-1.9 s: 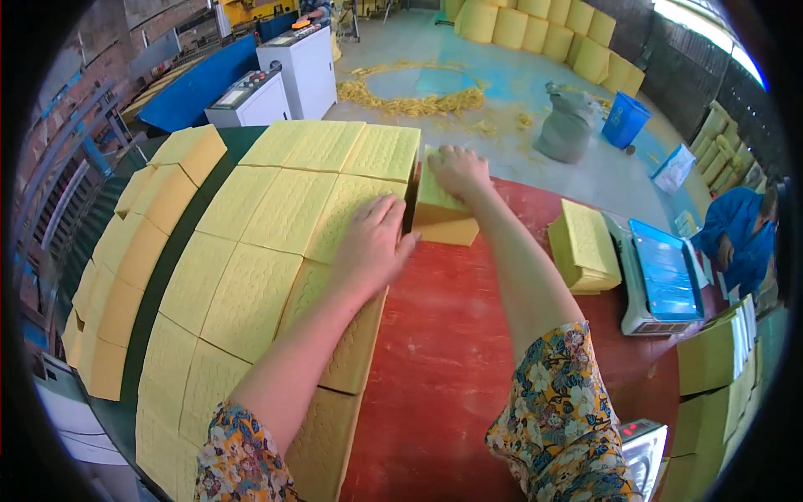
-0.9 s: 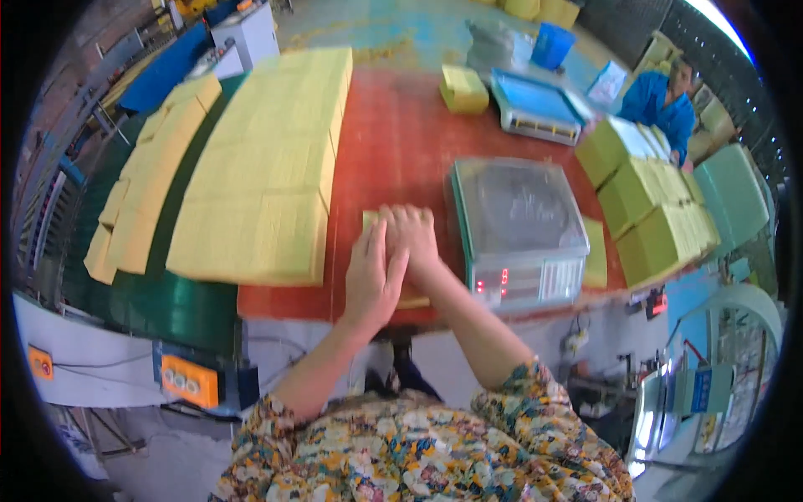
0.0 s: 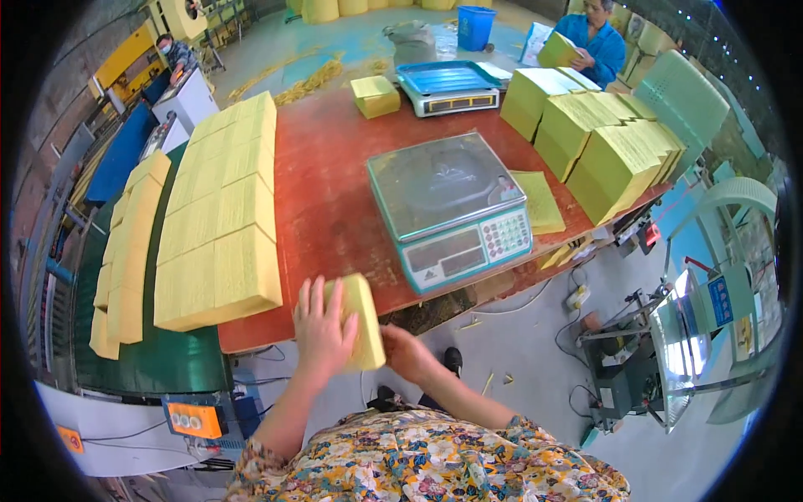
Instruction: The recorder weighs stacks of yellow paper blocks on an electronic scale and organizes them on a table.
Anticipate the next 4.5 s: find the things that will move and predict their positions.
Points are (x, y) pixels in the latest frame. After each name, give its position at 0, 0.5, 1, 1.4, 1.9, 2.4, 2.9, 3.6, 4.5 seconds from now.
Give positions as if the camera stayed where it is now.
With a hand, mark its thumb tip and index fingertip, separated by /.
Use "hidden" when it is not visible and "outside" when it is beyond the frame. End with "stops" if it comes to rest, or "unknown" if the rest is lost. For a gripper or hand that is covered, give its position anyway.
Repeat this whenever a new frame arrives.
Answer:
yellow paper block: (354, 323) (428, 214) (444, 165) (434, 172) (444, 176) (448, 177) (445, 170) stops
yellow paper block: (247, 270) (247, 270) (247, 270) (247, 270) (247, 270) (247, 270) (247, 270) (256, 280) (310, 290)
left hand: (350, 316)/(335, 284) (415, 213)/(412, 201) (407, 161)/(418, 159) (414, 203)/(397, 191) (458, 192)/(451, 179) (452, 205)/(421, 176) (253, 283)/(231, 270) (257, 273)/(236, 260) (313, 295)/(288, 273)
right hand: (387, 324)/(366, 327) (483, 211)/(472, 187) (466, 135)/(454, 127) (438, 168)/(425, 153) (408, 157)/(395, 146) (416, 151)/(401, 141) (308, 241)/(291, 224) (238, 256)/(232, 250) (290, 266)/(289, 258)

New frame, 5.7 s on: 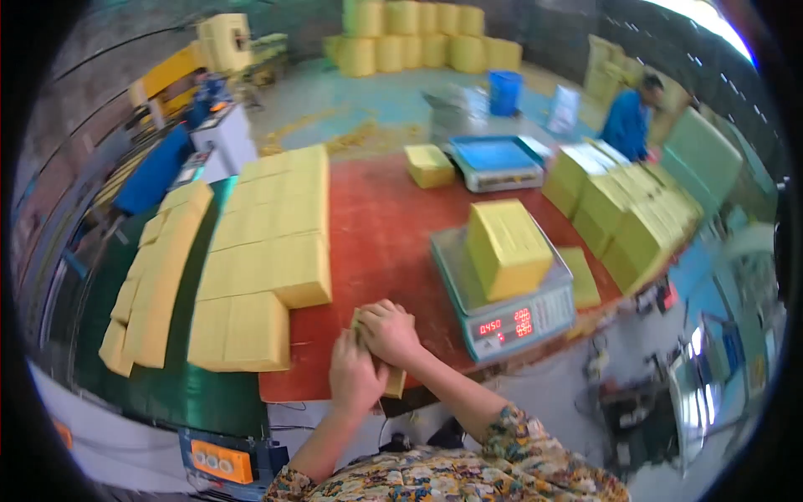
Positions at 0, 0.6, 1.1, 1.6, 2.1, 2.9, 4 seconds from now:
yellow paper block: (380, 355) (376, 350) (374, 350) (369, 365) (366, 376) (447, 285) (510, 205)
left hand: (385, 361)/(362, 332) (400, 389)/(379, 352) (372, 390)/(370, 358) (347, 394)/(342, 387) (352, 405)/(351, 391) (400, 316)/(405, 302) (488, 193)/(479, 205)
right hand: (365, 328)/(363, 320) (358, 327)/(357, 323) (359, 320)/(367, 320) (395, 348)/(406, 350) (409, 372)/(413, 375) (501, 299)/(490, 288) (535, 219)/(521, 233)

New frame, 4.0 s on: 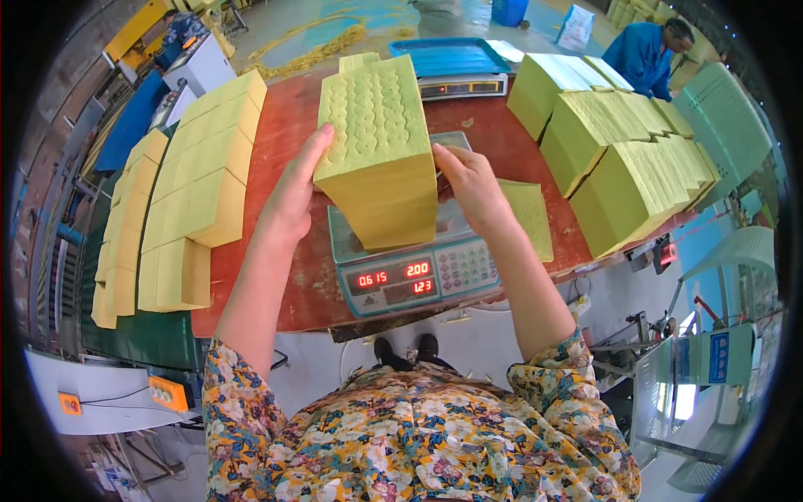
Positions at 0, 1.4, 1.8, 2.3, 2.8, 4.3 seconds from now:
yellow paper block: (393, 218) (393, 218) (393, 218) (393, 218) (393, 218) (439, 255)
yellow paper block: (374, 132) (376, 141) (376, 141) (376, 141) (376, 141) (454, 165)
left hand: (322, 124)/(347, 132) (305, 216)/(336, 191) (276, 305)/(320, 277) (293, 325)/(343, 305) (300, 314)/(349, 298) (372, 218)/(378, 207)
right hand: (433, 148)/(421, 164) (454, 215)/(443, 194) (462, 327)/(448, 317) (446, 368)/(433, 360) (438, 353)/(424, 347) (493, 253)/(490, 234)

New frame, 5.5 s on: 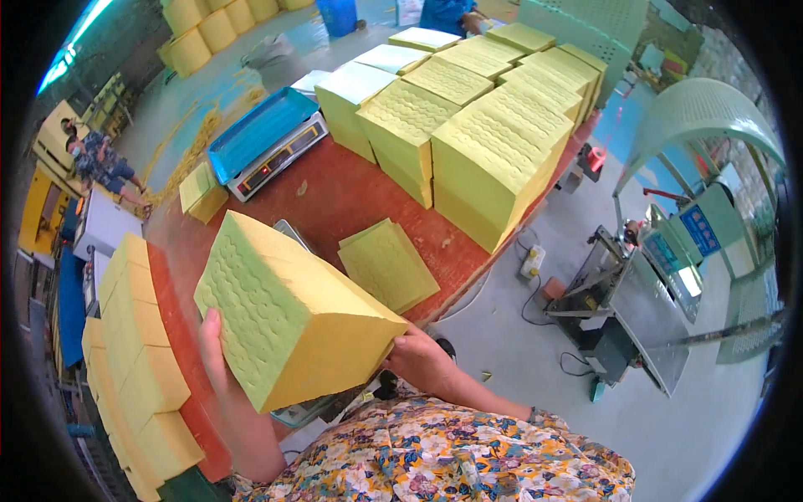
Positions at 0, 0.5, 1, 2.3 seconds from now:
yellow paper block: (358, 329) (395, 234) (343, 171) (346, 164)
yellow paper block: (276, 314) (354, 201) (287, 146) (295, 114)
left hand: (213, 319)/(233, 290) (244, 249)/(259, 231) (245, 167)/(255, 165) (305, 137)/(300, 137)
right hand: (397, 338)/(371, 320) (440, 254)/(396, 254) (376, 188)/(356, 183) (372, 200)/(364, 190)

